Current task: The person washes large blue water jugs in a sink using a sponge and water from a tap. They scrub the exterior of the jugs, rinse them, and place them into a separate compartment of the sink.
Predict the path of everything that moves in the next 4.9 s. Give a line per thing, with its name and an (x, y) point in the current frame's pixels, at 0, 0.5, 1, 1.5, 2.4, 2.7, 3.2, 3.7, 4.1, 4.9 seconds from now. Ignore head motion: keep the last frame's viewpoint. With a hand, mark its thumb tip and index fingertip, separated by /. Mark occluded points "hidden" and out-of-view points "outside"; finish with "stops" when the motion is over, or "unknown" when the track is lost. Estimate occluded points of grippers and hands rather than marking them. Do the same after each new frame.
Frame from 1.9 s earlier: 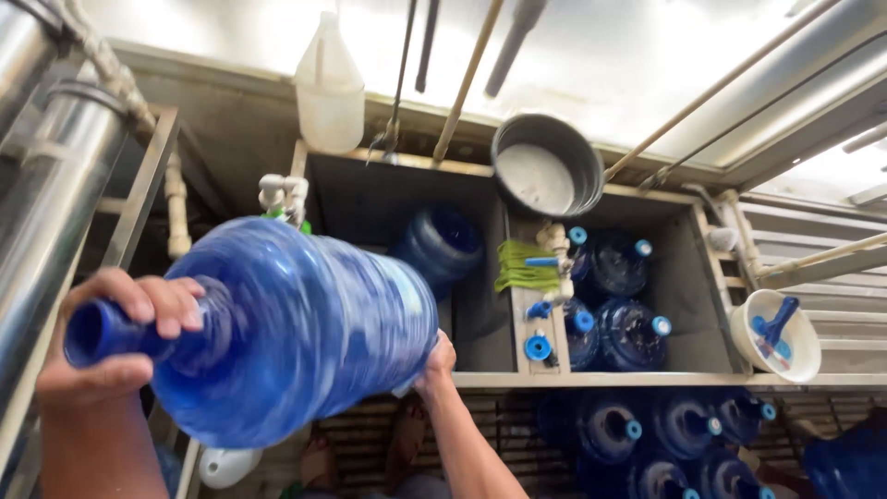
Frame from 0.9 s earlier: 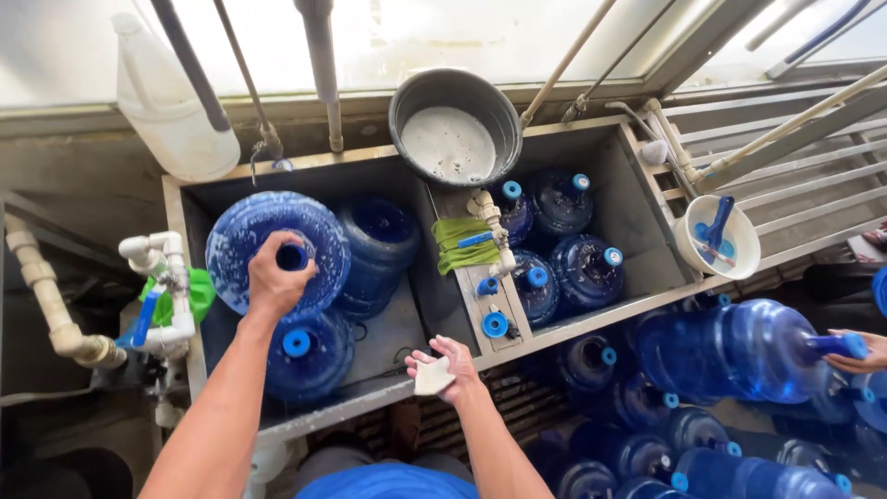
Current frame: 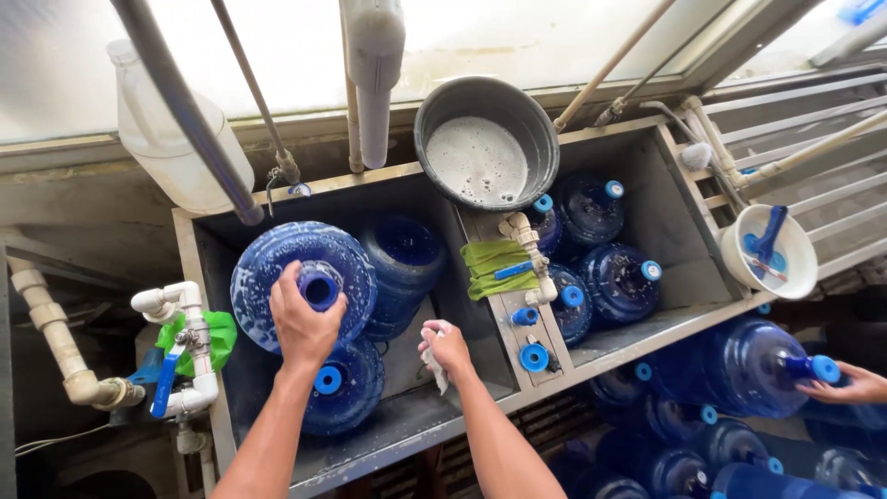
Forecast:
uncapped soapy blue water jug: (302, 284) (317, 271) stops
uncapped blue water jug: (402, 270) (402, 270) (410, 261) (399, 266) (413, 290) (414, 284) (416, 293) (415, 331) (490, 394) (404, 311)
thin white sponge: (434, 359) (432, 330) (436, 306) (435, 296) (447, 340) (453, 328) (459, 350) (465, 399) (480, 415) (511, 446)
left hand: (341, 296)/(297, 263) (374, 301)/(349, 271) (394, 220)/(385, 219) (388, 238)/(364, 231) (403, 265)/(384, 246) (393, 259)/(389, 247) (402, 265)/(382, 245) (401, 265)/(383, 279) (373, 296)/(375, 269) (380, 267)/(377, 264)
right hand: (425, 331)/(423, 326) (428, 296)/(425, 299) (428, 258)/(435, 282) (421, 254)/(428, 275) (430, 305)/(434, 315) (436, 280)/(450, 298) (443, 298)/(458, 300) (442, 342)/(465, 331) outside/(571, 474) (522, 399)/(520, 396)

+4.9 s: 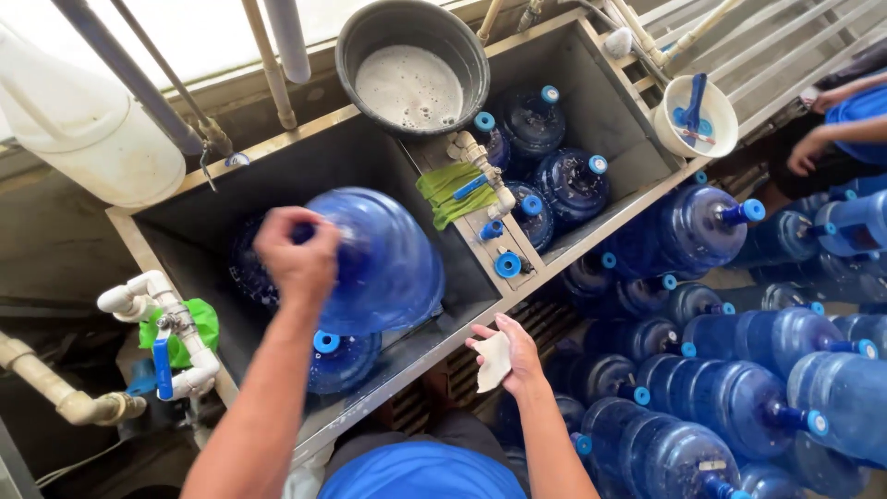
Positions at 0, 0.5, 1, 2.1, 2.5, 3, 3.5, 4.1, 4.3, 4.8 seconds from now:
uncapped blue water jug: (367, 263) (416, 286) (434, 295) (416, 279) stops
soapy blue water jug with blue cap: (527, 216) (527, 216) (527, 216) (527, 216) (527, 216) (540, 207) (542, 213) (590, 171) (538, 197) (397, 269)
thin white sponge: (493, 360) (535, 390) (566, 403) (564, 293) (631, 261) (660, 237) (679, 219) (665, 178) (638, 198) (582, 214)
left hand: (327, 225)/(322, 222) (437, 296)/(439, 287) (447, 301)/(443, 286) (544, 252)/(541, 246) (613, 236)/(602, 226) (585, 198)/(561, 180) (579, 201)/(571, 186) (706, 144)/(710, 122) unknown
right hand: (495, 317)/(494, 315) (548, 376)/(555, 367) (582, 383)/(571, 378) (574, 268)/(553, 267) (642, 243)/(624, 237) (663, 217)/(646, 215) (681, 200)/(669, 202) (663, 156)/(655, 157) (631, 174)/(621, 176) (576, 191)/(566, 193)

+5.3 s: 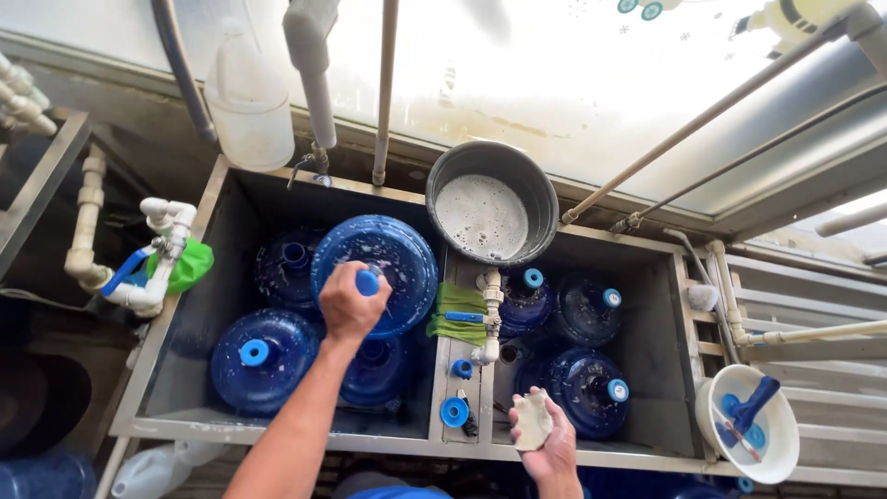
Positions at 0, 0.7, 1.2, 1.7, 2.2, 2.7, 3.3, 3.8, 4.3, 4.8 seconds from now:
soapy blue water jug with white-labelled cap: (586, 392) (586, 392) (586, 392) (575, 394) (575, 402) (589, 383) (590, 375) (214, 456) (337, 310) (347, 309)
thin white sponge: (532, 420) (546, 433) (584, 394) (636, 407) (618, 424) (665, 397) (784, 326) (583, 309) (558, 299) (495, 334)
blue tap lever: (463, 317) (463, 317) (463, 317) (463, 317) (463, 317) (463, 317) (463, 317) (463, 317) (463, 317) (474, 354)
left hand: (380, 275)/(366, 271) (412, 290)/(405, 275) (464, 296)/(460, 285) (583, 337)/(577, 329) (613, 372)/(608, 368) (648, 419)/(635, 365) (673, 403)/(639, 368) outside (197, 271)/(208, 280) (288, 279)/(265, 281)
right hand: (544, 398)/(535, 390) (562, 411)/(551, 401) (596, 368)/(580, 370) (636, 388)/(633, 385) (609, 405)/(608, 389) (673, 402)/(658, 384) (807, 278)/(761, 271) (580, 267)/(559, 273) (558, 262)/(545, 266) (480, 343)/(487, 316)

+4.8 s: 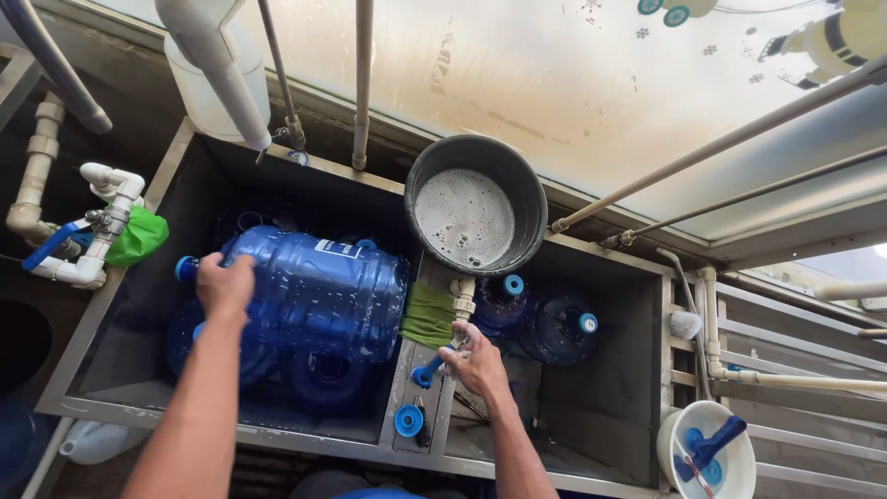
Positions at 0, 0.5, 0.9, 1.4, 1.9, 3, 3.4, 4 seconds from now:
deep blue water jug with white logo: (504, 308) (504, 308) (504, 308) (507, 323) (610, 421) (289, 186) (317, 177) (446, 201)
thin white sponge: (459, 347) (503, 364) hidden hidden hidden (579, 463) (588, 455) (605, 362)
blue tap lever: (432, 366) (444, 335) (453, 313) stops
left hand: (248, 258)/(223, 255) (444, 331)/(457, 324) (421, 327)/(422, 302) (454, 386)/(450, 366) (613, 441)/(599, 381) (109, 142)/(122, 156) (258, 177)/(201, 149) (535, 342)/(540, 342)
right hand: (441, 354)/(454, 325) (507, 339)/(511, 340) (526, 314)/(533, 298) (514, 335)/(508, 320) (617, 415)/(615, 372) (614, 447)/(588, 437) (625, 438)/(600, 423) (614, 344)/(616, 334)

